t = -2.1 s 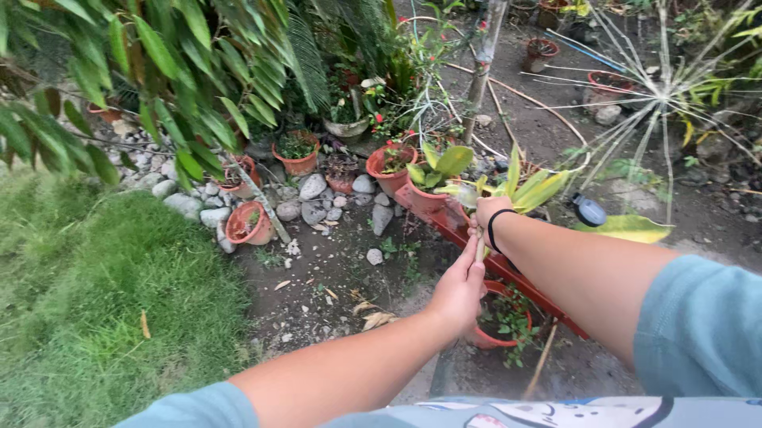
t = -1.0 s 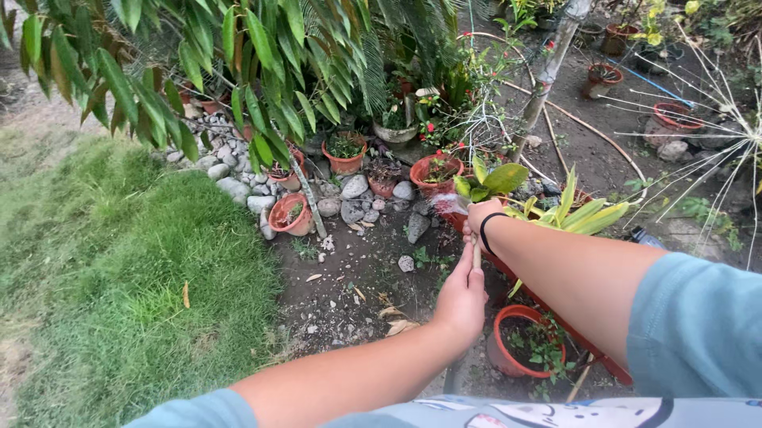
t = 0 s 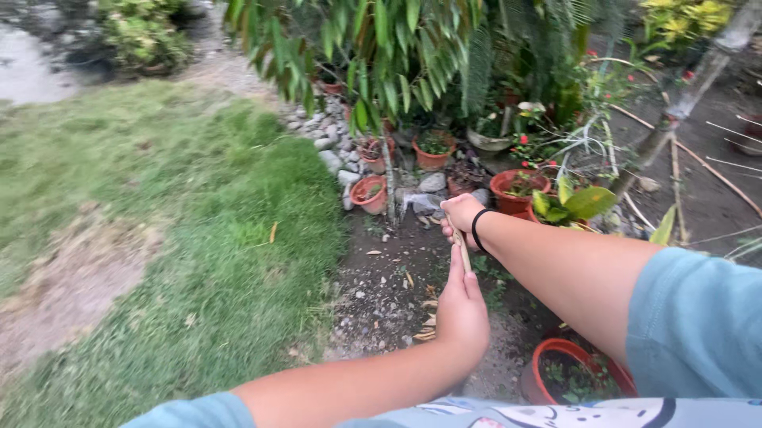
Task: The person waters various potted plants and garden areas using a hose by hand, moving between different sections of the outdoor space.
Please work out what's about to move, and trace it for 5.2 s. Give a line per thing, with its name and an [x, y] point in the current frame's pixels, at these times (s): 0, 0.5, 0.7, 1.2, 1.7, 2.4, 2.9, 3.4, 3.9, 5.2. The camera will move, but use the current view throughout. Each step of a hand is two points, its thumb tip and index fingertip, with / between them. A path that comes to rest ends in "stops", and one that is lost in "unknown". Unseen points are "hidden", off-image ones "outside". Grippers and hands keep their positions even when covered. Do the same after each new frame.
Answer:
garden hose: [464, 253] [463, 274] [468, 277] [488, 290] [521, 278] [522, 245] [550, 114] [565, 44] [570, 14] [629, 28]
left hand: [469, 273]/[453, 243] [479, 309]/[458, 273] [484, 317]/[463, 279] [507, 332]/[486, 293] [535, 314]/[521, 275] [530, 272]/[519, 238] [563, 131]/[549, 97] [578, 70]/[566, 33] [586, 41]/[572, 4] [655, 50]/[646, 9]
right hand: [440, 206]/[444, 210] [435, 207]/[440, 208] [437, 209]/[442, 210] [466, 217]/[472, 218] [522, 194]/[526, 200] [527, 157]/[533, 163] [556, 2]/[556, 19] outside outside outside

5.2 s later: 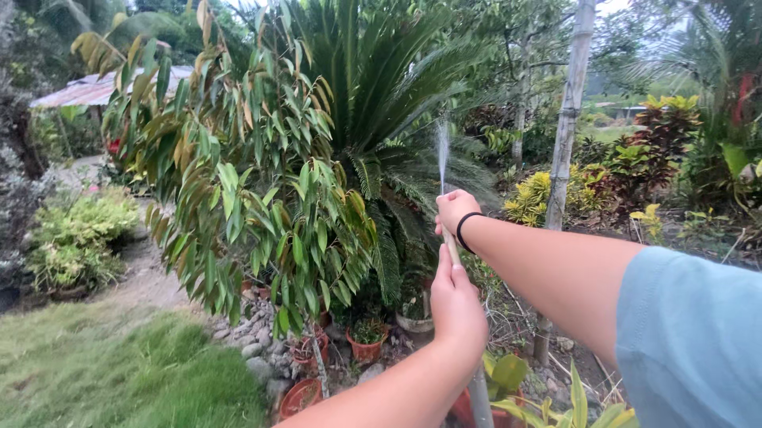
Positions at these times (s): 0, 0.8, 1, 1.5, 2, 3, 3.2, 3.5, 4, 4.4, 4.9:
garden hose: [451, 248] [428, 255] [409, 257] [391, 267] [416, 305] [421, 363] [407, 393] outside outside outside outside
left hand: [458, 265]/[448, 242] [436, 274]/[418, 251] [419, 276]/[400, 254] [404, 285]/[386, 266] [423, 317]/[406, 295] [426, 374]/[411, 352] [418, 412]/[399, 387] outside outside outside outside
right hand: [440, 196]/[442, 200] [404, 202]/[406, 209] [382, 205]/[385, 212] [362, 219]/[364, 226] [388, 259]/[391, 263] [390, 310]/[393, 315] [374, 338]/[378, 343] [346, 406]/[351, 408] outside outside outside

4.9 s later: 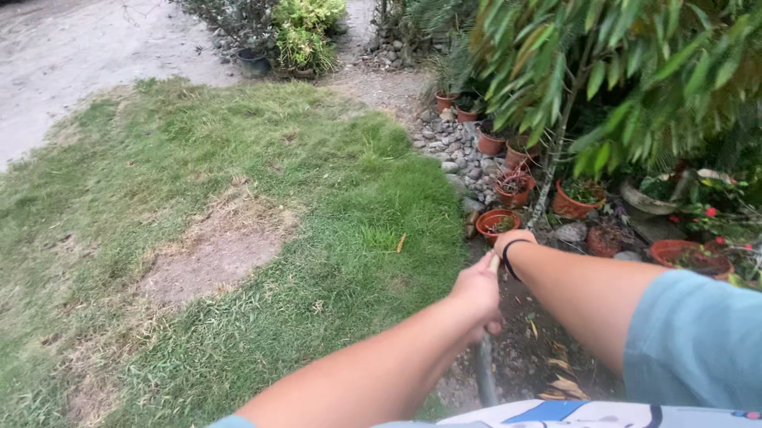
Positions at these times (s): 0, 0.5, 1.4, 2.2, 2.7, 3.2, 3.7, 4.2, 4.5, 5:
garden hose: [485, 363] [449, 291] [422, 200] [345, 152] [340, 119] [360, 112] [352, 90] [353, 106] [352, 124] [378, 176]
left hand: [487, 270]/[496, 250] [449, 202]/[457, 185] [429, 131]/[441, 126] [344, 80]/[361, 77] [345, 56]/[358, 53] [374, 56]/[382, 49] [381, 57]/[393, 56] [400, 72]/[413, 70] [401, 93]/[418, 97] [448, 141]/[469, 146]
right hand: [506, 231]/[504, 242] [477, 176]/[476, 188] [468, 134]/[468, 148] [418, 102]/[421, 116] [401, 60]/[399, 72] [413, 55]/[422, 58] [427, 74]/[427, 79] [410, 106]/[405, 110] [432, 108]/[429, 112] [441, 166]/[435, 172]

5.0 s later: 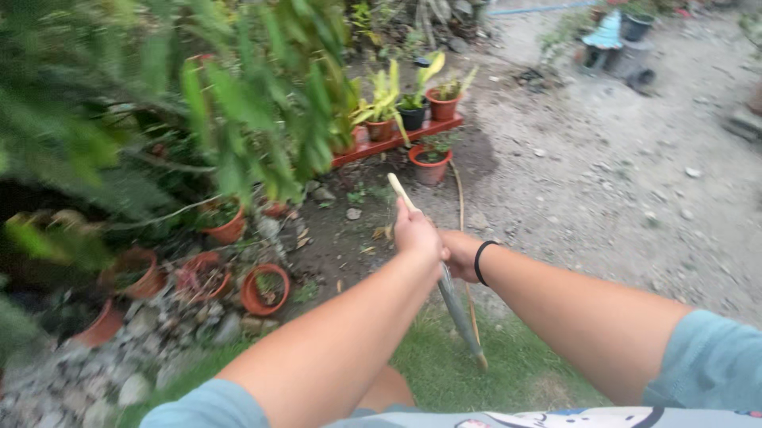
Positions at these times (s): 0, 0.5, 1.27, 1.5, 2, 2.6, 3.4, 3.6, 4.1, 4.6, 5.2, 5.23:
garden hose: [456, 309] [478, 201] [561, 132] [580, 110] [585, 76] [585, 41] [583, 10] [567, 7] [538, 9] outside outside outside
left hand: [412, 213]/[400, 198] [449, 104]/[458, 110] [507, 63]/[494, 63] [520, 45]/[508, 47] [528, 37]/[517, 38] [532, 19]/[524, 25] [540, 3]/[530, 8] outside/[518, 5] outside/[493, 5] outside outside outside
right hand: [420, 232]/[417, 245] [475, 243]/[469, 251] [587, 153]/[599, 169] [606, 124]/[616, 140] [619, 79]/[621, 82] [616, 40]/[617, 41] outside outside [556, 5]/[559, 8] outside outside outside

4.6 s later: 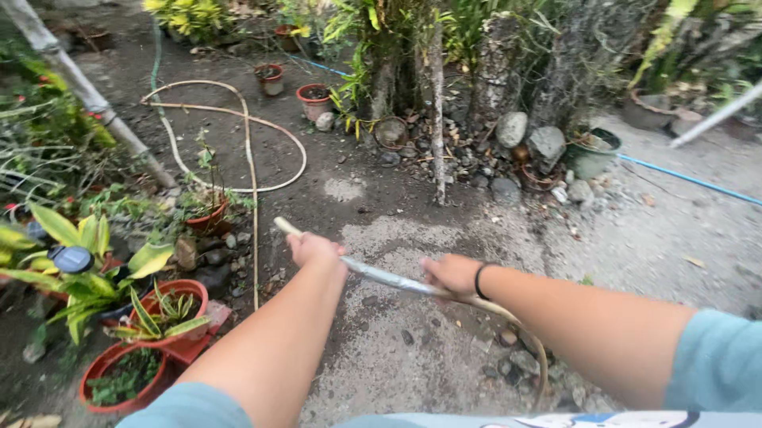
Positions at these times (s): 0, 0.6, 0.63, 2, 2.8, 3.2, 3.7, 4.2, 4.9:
garden hose: [402, 283] [420, 228] [414, 219] [313, 66] [241, 22] [217, 1] [184, 1] [142, 6] [134, 38]
left hand: [304, 237]/[291, 233] [354, 166]/[352, 161] [351, 160]/[346, 155] [262, 61]/[255, 61] [182, 33]/[186, 37] [170, 18]/[176, 24] [140, 21]/[145, 25] [110, 9]/[121, 16] [108, 44]/[116, 44]
right hand: [422, 263]/[434, 296] [361, 158]/[360, 170] [356, 153]/[356, 165] [272, 42]/[275, 51] [202, 8]/[205, 16] outside outside/[154, 1] [109, 2]/[113, 10] [105, 34]/[108, 39]

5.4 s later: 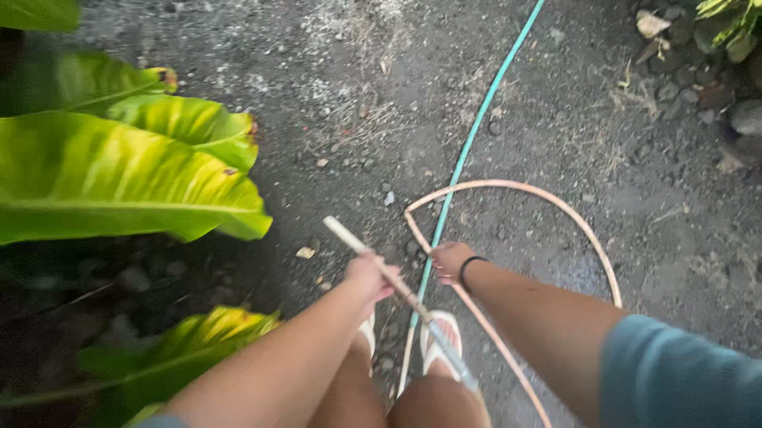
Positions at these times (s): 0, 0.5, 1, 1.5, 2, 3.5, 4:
garden hose: [435, 333] [426, 293] [425, 280] [430, 284] [466, 323] outside outside
left hand: [374, 256]/[385, 259] [376, 228]/[381, 229] [382, 215]/[391, 220] [390, 213]/[398, 219] [430, 229]/[436, 237] [649, 261]/[640, 272] [743, 289]/[728, 309]
right hand: [431, 254]/[430, 256] [419, 220]/[422, 219] [408, 209]/[417, 210] [420, 201]/[426, 201] [478, 210]/[474, 214] outside outside

